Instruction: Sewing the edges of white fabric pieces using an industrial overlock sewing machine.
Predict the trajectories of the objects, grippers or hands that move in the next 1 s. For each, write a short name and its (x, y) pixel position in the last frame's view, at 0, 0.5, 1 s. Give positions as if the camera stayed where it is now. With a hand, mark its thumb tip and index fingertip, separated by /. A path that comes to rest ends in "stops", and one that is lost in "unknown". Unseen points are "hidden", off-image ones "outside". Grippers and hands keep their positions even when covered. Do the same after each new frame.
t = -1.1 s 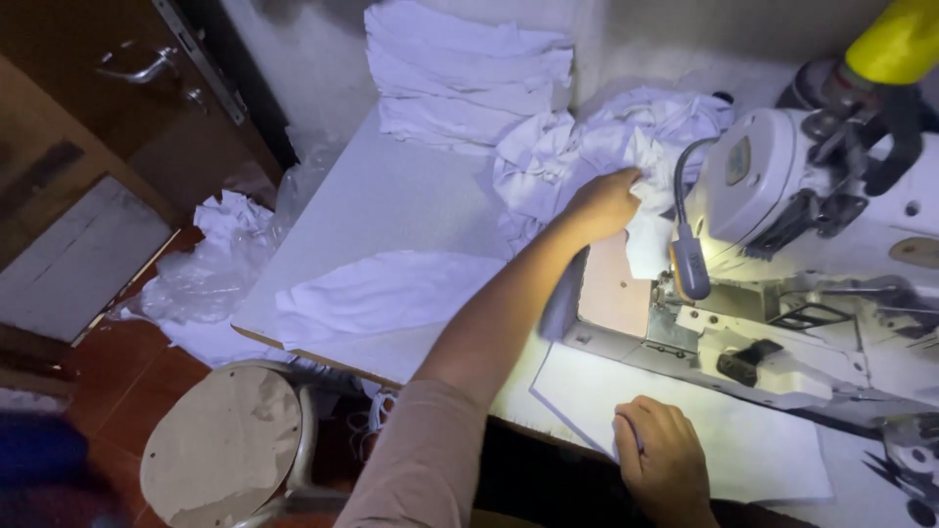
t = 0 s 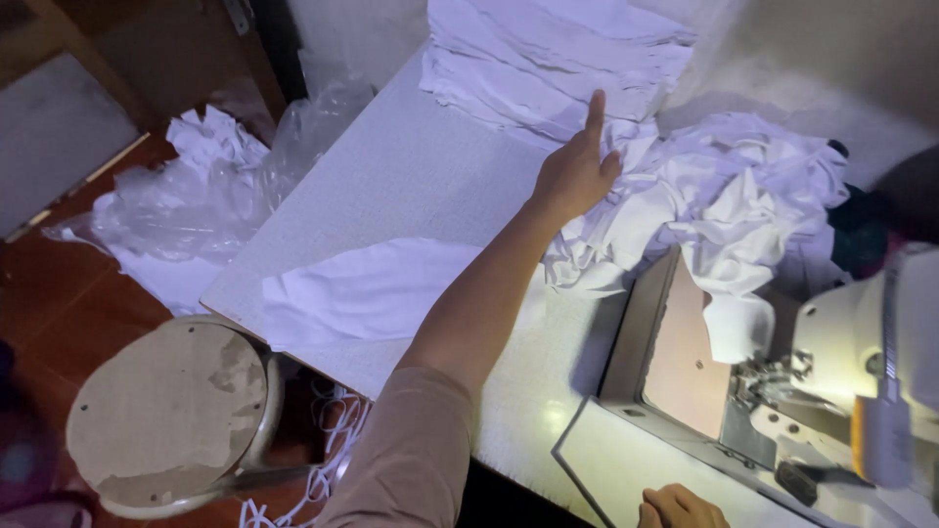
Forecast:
left hand: (613, 155)/(593, 94) (582, 136)/(555, 99) (565, 135)/(536, 111)

